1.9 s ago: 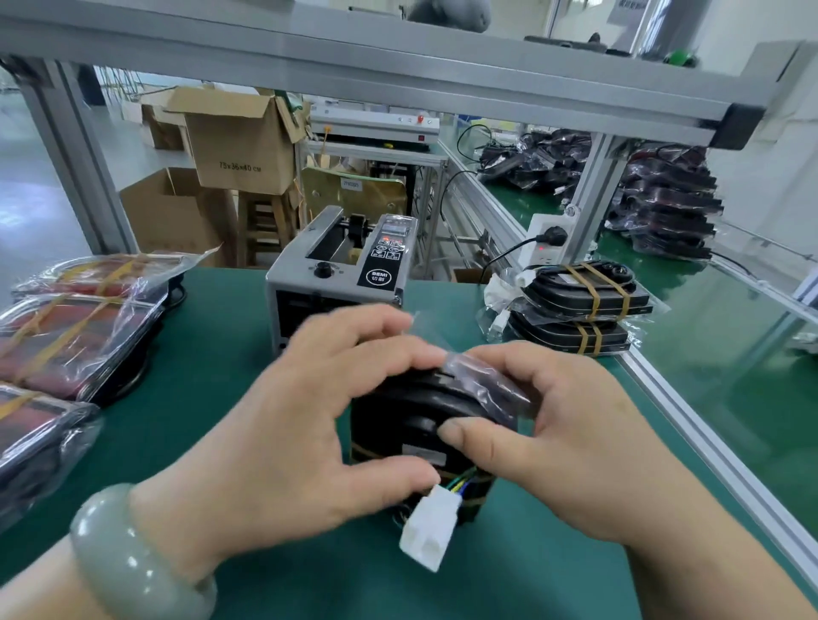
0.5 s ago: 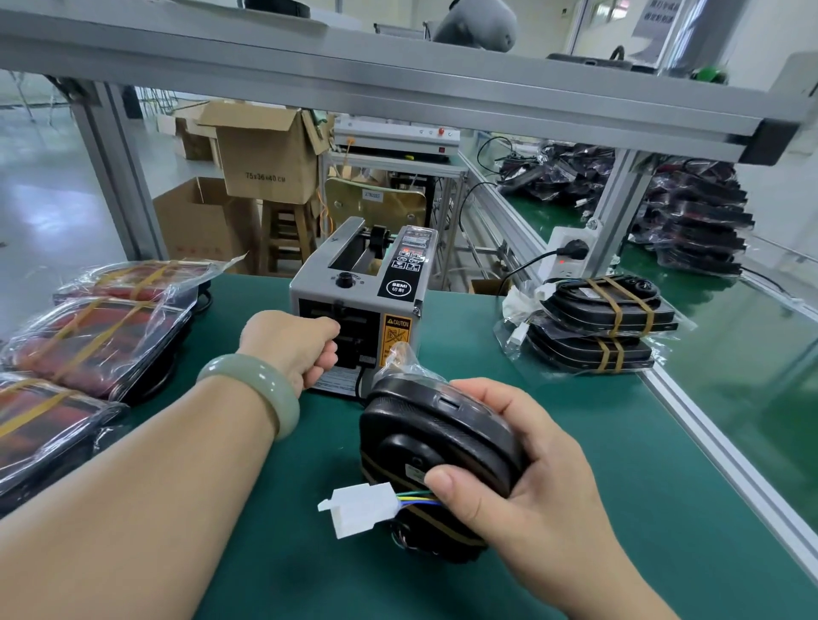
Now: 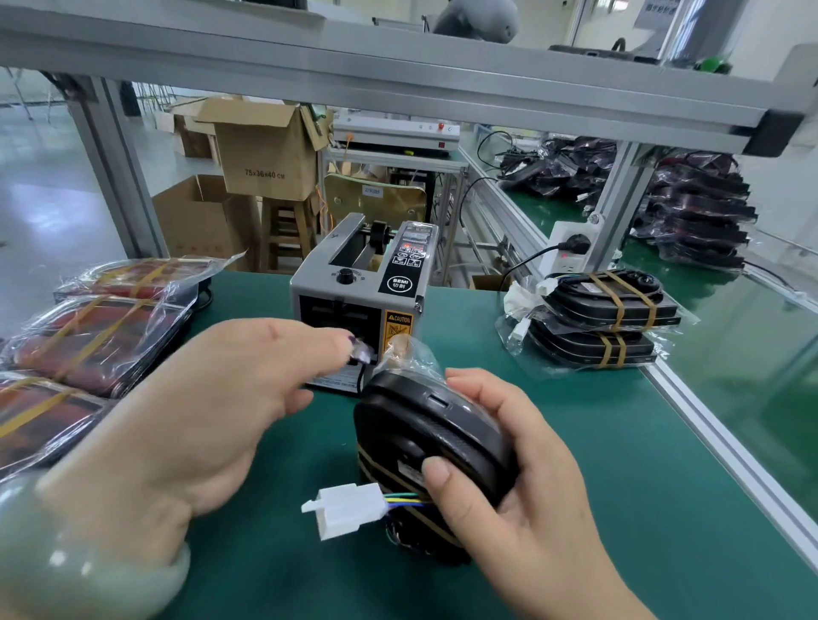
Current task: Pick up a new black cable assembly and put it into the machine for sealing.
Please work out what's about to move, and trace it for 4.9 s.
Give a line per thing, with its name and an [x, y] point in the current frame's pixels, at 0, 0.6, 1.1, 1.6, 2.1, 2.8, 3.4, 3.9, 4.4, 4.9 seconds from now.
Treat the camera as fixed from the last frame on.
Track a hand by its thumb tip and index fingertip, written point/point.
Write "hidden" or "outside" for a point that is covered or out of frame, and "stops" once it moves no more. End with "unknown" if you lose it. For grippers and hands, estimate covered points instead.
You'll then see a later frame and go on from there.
black lamp assembly with cable, plastic wrap and rubber bands: [432, 458] [419, 461] [423, 464] [420, 463] [422, 465] [437, 443] [454, 471] [460, 484] [442, 485] [439, 500]
left hand: [358, 346]/[369, 349] [388, 384]/[403, 394] [398, 391]/[407, 411] [389, 398]/[400, 405] [421, 366]/[421, 357] [364, 338]/[383, 336] [329, 316]/[335, 331] [325, 322]/[327, 339] [367, 404]/[365, 435] [368, 425]/[361, 447]
right hand: [430, 466]/[439, 378] [419, 458]/[428, 370] [415, 458]/[436, 381] [415, 460]/[415, 398] [413, 467]/[449, 403] [429, 493]/[428, 381] [392, 483]/[424, 427] [436, 520]/[441, 431] [398, 484]/[368, 355] [381, 519]/[400, 443]

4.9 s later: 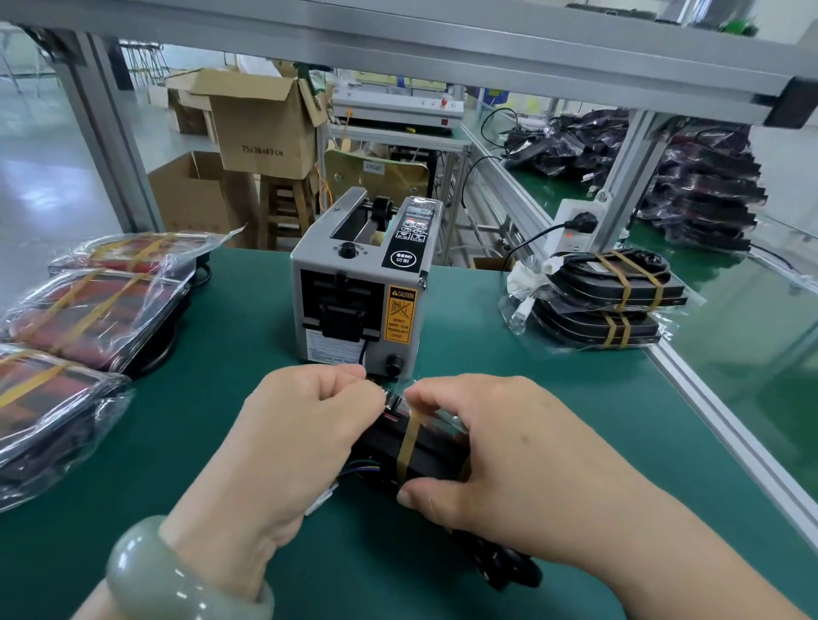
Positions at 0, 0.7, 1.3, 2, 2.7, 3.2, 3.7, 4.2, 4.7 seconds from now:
black lamp assembly with cable, plastic wrap and rubber bands: [445, 473] [441, 476] [441, 477] [440, 471] [442, 477] [440, 480] [442, 472] [450, 461] [456, 448]
left hand: [373, 398]/[365, 421] [371, 410]/[357, 436] [378, 408]/[393, 406] [356, 381]/[377, 393] [383, 369]/[369, 413] [386, 376]/[386, 395] [355, 364]/[365, 361] [417, 388]/[427, 375] [380, 373]/[401, 365]
right hand: [386, 491]/[405, 417] [388, 492]/[408, 406] [382, 498]/[395, 378] [397, 474]/[404, 391] [397, 475]/[425, 390] [394, 473]/[388, 398] [401, 468]/[419, 398] [416, 452]/[447, 377] [489, 563]/[498, 415]

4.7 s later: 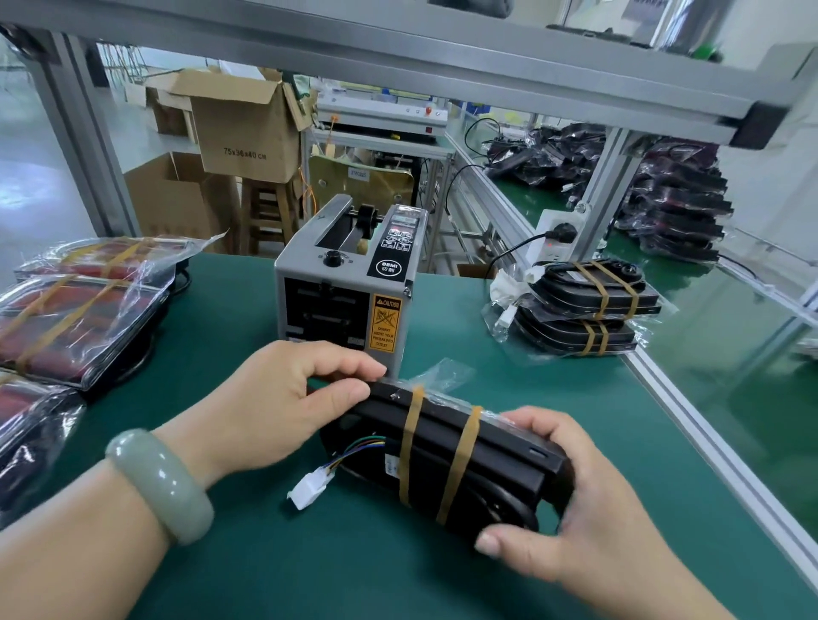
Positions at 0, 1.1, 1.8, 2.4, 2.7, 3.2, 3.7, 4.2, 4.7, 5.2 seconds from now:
black lamp assembly with cable, plastic wrap and rubber bands: [441, 458] [402, 456] [404, 442] [401, 446] [403, 447] [406, 448] [413, 453] [408, 448] [390, 442] [371, 454]
left hand: [365, 382]/[387, 374] [317, 306]/[318, 317] [401, 426]/[420, 439] [405, 445]/[416, 454] [406, 445]/[420, 453] [420, 452]/[431, 449] [425, 385]/[426, 389] [437, 381]/[417, 373] [404, 448]/[388, 381] [319, 526]/[349, 417]
right hand: [474, 573]/[483, 424] [437, 536]/[449, 438] [400, 494]/[415, 407] [397, 489]/[410, 405] [395, 488]/[408, 408] [427, 460]/[403, 419] [438, 457]/[412, 414] [443, 447]/[419, 401] [382, 529]/[413, 445] [449, 513]/[437, 327]

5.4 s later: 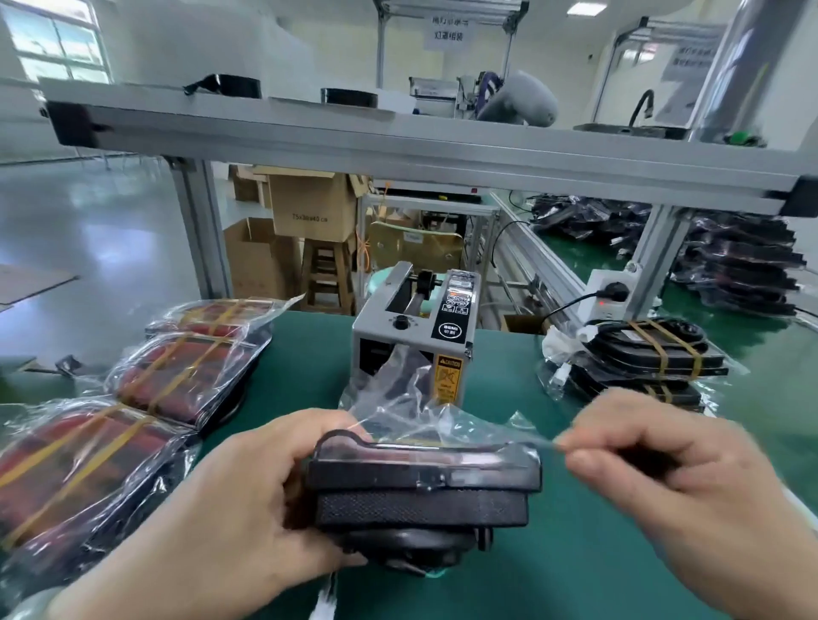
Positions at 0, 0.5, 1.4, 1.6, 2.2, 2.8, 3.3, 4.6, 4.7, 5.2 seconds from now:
black lamp assembly with cable, plastic wrap and rubber bands: [422, 486] [364, 486] hidden hidden hidden [215, 304] stops
black lamp assembly with cable, plastic wrap and rubber bands: [653, 349] [653, 349] [653, 349] [653, 349] [653, 349] [653, 349] [653, 349] [649, 396] [630, 417] [465, 463]
left hand: [375, 574]/[381, 448] [318, 541]/[347, 468] unknown
right hand: [562, 468]/[550, 442] [444, 429]/[453, 462] unknown

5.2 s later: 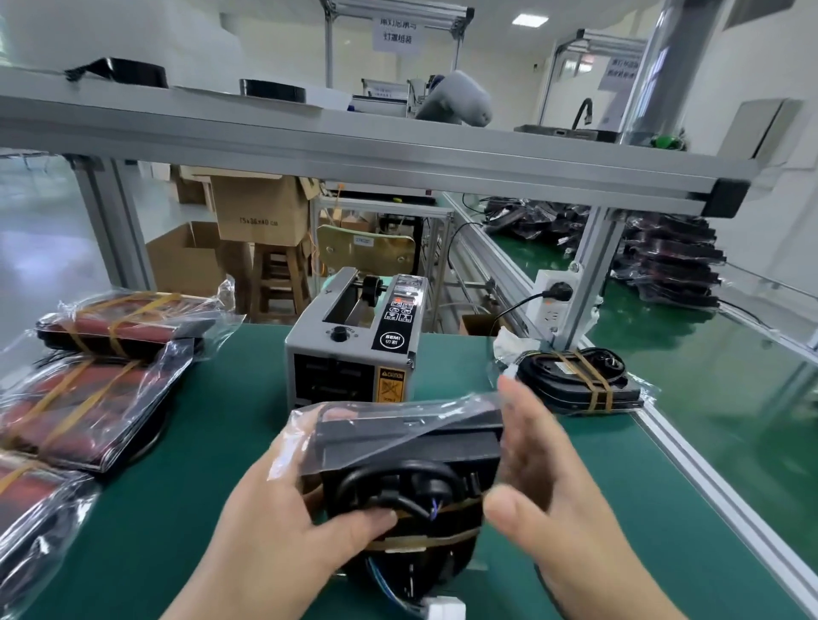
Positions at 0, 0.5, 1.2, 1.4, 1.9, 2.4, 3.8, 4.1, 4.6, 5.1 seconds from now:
black lamp assembly with cable, plastic wrap and rubber bands: [406, 492] [397, 503] [420, 501] [413, 499] [399, 503] [420, 505] [424, 505] [430, 499] [419, 495] [416, 495]
left hand: [401, 544]/[375, 412] [333, 366]/[337, 413] [359, 379]/[383, 396] [351, 374]/[365, 363] [312, 382]/[320, 387] [312, 372]/[316, 379] [326, 389]/[327, 397] [317, 384]/[313, 394] [365, 390]/[390, 389] [387, 415]/[386, 442]
right hand: [465, 512]/[480, 380] [451, 387]/[462, 401] [419, 561]/[447, 427] [406, 546]/[442, 427] [410, 506]/[427, 428] [447, 508]/[461, 435] [446, 504]/[461, 431] [459, 501]/[472, 419] [416, 478]/[440, 442] [405, 472]/[429, 438]

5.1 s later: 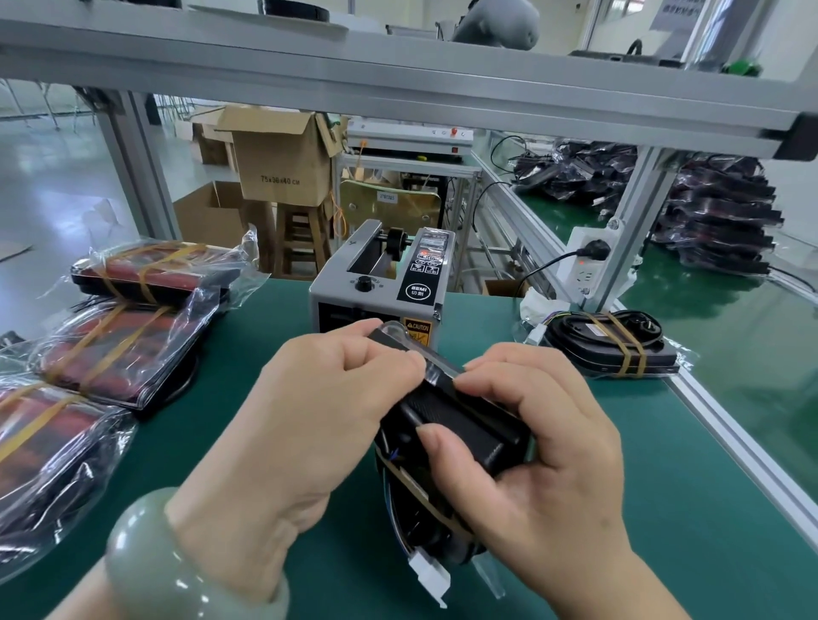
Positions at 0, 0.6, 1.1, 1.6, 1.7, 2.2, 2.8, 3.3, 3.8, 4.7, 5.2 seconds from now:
black lamp assembly with cable, plastic wrap and rubber bands: [441, 441] [446, 442] [445, 441] [455, 443] [453, 442] [431, 435] [453, 456] [458, 456] [458, 458] [436, 480] [436, 477]
left hand: [416, 355]/[412, 386] [436, 356]/[416, 405] [438, 346]/[404, 317] [473, 377]/[497, 330] [473, 373]/[486, 352] [352, 375]/[372, 349] [350, 334]/[349, 343] [358, 333]/[363, 339] [352, 327]/[353, 336] [357, 369]/[362, 377] [370, 377]/[364, 381]
right hand: [433, 414]/[459, 383] [437, 410]/[439, 374] [452, 402]/[458, 377] [459, 425]/[502, 342] [452, 423]/[508, 320] [464, 477]/[456, 416] [480, 472]/[464, 424] [479, 477]/[464, 428] [479, 476]/[466, 428] [388, 481]/[372, 395] [406, 467]/[378, 366]

